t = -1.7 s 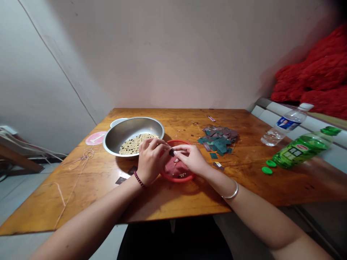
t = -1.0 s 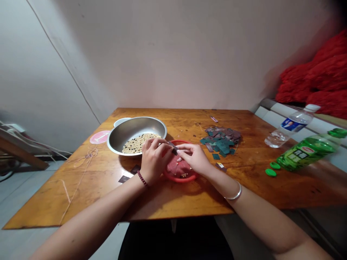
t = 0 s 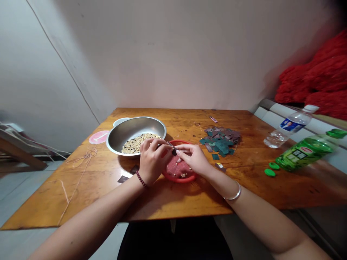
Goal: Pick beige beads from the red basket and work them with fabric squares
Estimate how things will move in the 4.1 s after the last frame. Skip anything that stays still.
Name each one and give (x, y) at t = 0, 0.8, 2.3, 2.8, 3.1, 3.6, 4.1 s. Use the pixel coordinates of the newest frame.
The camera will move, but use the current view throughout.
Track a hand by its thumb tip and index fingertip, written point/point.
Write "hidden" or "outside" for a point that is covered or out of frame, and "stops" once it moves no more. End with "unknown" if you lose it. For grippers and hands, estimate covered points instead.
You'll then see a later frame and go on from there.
left hand: (172, 149)/(171, 149) (172, 151)/(173, 145) (174, 152)/(174, 150) (174, 153)/(174, 151) (176, 155)/(176, 153) (173, 152)/(173, 151) (173, 153)/(173, 151)

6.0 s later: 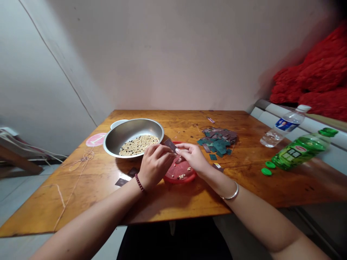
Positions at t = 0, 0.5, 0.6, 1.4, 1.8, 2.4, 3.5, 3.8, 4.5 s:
left hand: (172, 158)/(173, 156) (171, 156)/(171, 154) (171, 156)/(171, 154) (171, 156)/(172, 154) (171, 157)/(172, 154) (171, 155)/(171, 153) (167, 151)/(167, 149) (166, 149)/(165, 148) (170, 153)/(169, 152)

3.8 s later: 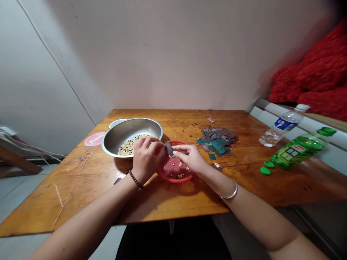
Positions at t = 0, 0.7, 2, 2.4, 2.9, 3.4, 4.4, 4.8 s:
left hand: (165, 148)/(164, 147) (169, 152)/(168, 151) stops

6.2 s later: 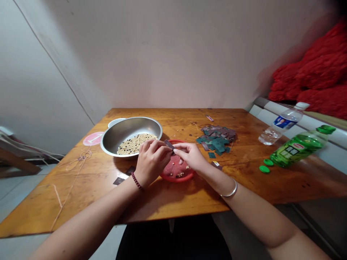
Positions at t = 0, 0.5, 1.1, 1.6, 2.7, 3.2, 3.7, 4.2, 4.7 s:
left hand: (170, 153)/(170, 150) (170, 154)/(171, 149) (171, 155)/(175, 146) (172, 156)/(175, 146) (171, 155)/(172, 152) (172, 155)/(175, 145) (170, 154)/(173, 149) stops

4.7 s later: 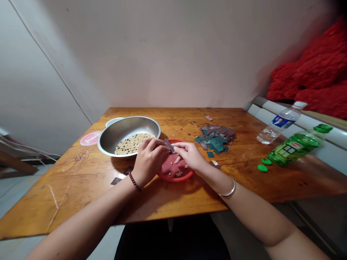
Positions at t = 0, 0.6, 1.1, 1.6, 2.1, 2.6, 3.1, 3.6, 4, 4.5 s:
right hand: (173, 147)/(167, 147) (173, 149)/(167, 148) (172, 151)/(165, 149) (174, 152)/(166, 148) (172, 151)/(173, 149) (171, 151)/(171, 148) (171, 151)/(169, 146) (170, 153)/(168, 147) stops

